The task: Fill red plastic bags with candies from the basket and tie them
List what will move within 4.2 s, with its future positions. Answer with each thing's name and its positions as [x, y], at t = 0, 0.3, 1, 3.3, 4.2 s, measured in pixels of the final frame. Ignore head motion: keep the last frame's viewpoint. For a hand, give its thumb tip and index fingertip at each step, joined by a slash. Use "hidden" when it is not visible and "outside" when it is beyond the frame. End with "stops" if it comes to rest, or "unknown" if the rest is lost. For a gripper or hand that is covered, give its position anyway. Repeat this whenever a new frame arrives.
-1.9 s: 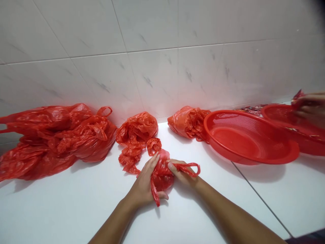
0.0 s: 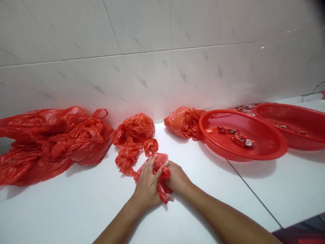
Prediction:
red plastic bag: [151, 146] [151, 146] [152, 145] [160, 163] [163, 160]
left hand: [170, 192]/[168, 163] [160, 177]/[161, 173] [153, 182]/[152, 186] [98, 217]/[93, 205] [158, 170]/[161, 159]
right hand: [167, 178]/[163, 179] [167, 171]/[166, 168] [156, 148]/[157, 144] [166, 159]/[164, 158] [168, 163]/[173, 165]

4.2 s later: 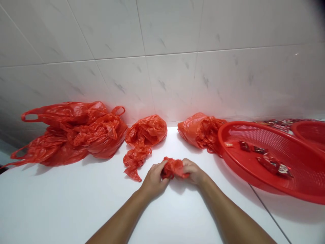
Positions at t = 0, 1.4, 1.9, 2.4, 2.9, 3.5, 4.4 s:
red plastic bag: [174, 169] [169, 163] [172, 162] [176, 161] [164, 168] [166, 168] [167, 186]
left hand: [166, 177]/[171, 165] [151, 175]/[162, 173] [160, 170]/[168, 171] [175, 192]/[186, 184] [163, 175]/[157, 160] [162, 171]/[165, 165] [154, 200]/[163, 161]
right hand: [179, 172]/[184, 177] [196, 146]/[194, 144] [173, 165]/[168, 166] [171, 175]/[175, 164] [168, 187]/[174, 157] [174, 165]/[168, 165] [173, 172]/[170, 161]

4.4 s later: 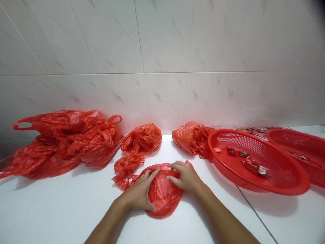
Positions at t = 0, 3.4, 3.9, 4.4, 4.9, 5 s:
red plastic bag: [164, 190] [166, 188] [167, 186] stops
handful of wrapped candies: [250, 163] hidden hidden [245, 170] [243, 166] [244, 154]
left hand: [150, 208]/[159, 168] [154, 172]/[155, 170] stops

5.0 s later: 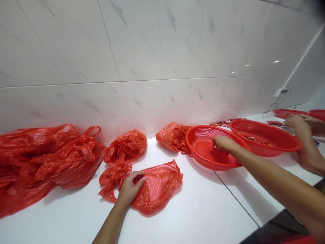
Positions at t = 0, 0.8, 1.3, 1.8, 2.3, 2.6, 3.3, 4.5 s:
red plastic bag: [157, 187] [155, 197] [157, 197] [157, 195] [159, 196] [158, 196] [157, 189] [162, 188]
handful of wrapped candies: [215, 145] [155, 185] [154, 183] [158, 185] [158, 185] [158, 185] [158, 182] hidden
left hand: [144, 177]/[145, 175] [146, 182]/[149, 179] [144, 184]/[150, 179] [138, 180]/[144, 178] [137, 178]/[130, 176] [135, 180]/[125, 197] [112, 175]/[116, 160] [145, 190]/[145, 184]
right hand: [216, 150]/[215, 148] [157, 190]/[152, 184] [152, 193]/[150, 178] [167, 171]/[163, 169] [177, 172]/[183, 169] [176, 165]/[185, 172] [178, 164]/[177, 146] [184, 153]/[183, 145]

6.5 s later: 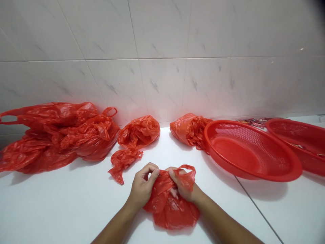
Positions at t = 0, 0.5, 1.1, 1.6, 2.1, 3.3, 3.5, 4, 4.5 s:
red plastic bag: [172, 203] [180, 200] [173, 199] [164, 212] [169, 198] [165, 173] [167, 173] [169, 173] [169, 180]
left hand: [159, 168]/[156, 178] [168, 191]/[178, 185] [162, 188]/[167, 174] [167, 180]/[168, 189] [156, 165]/[161, 171] [161, 178]/[155, 152] [169, 190]/[166, 159] [162, 179]/[169, 169] [162, 183]/[169, 171]
right hand: [168, 169]/[162, 185] [171, 172]/[175, 183] [170, 183]/[169, 182] [169, 187]/[164, 190] [175, 174]/[171, 176] [179, 155]/[179, 168] [176, 159]/[177, 172] [165, 179]/[167, 157] [164, 180]/[160, 164]

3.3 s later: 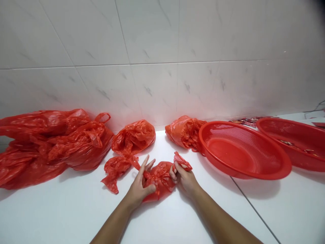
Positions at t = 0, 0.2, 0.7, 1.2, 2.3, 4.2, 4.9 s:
red plastic bag: [161, 180] [163, 180] [165, 180] [166, 187] [167, 187] hidden hidden
crumpled red plastic bag: [118, 169] [118, 169] [118, 169] [118, 169] [118, 169] [118, 169] [138, 162]
left hand: [156, 186]/[150, 158] [166, 198]/[162, 165] [158, 186]/[165, 175] [158, 190]/[165, 178] [158, 190]/[166, 175] [119, 175]/[103, 162] [133, 170]/[132, 165]
right hand: [174, 160]/[175, 173] [171, 165]/[172, 178] [160, 187]/[162, 163] [160, 187]/[156, 171] [164, 185]/[161, 167] [165, 190]/[160, 191] [165, 181]/[161, 171]

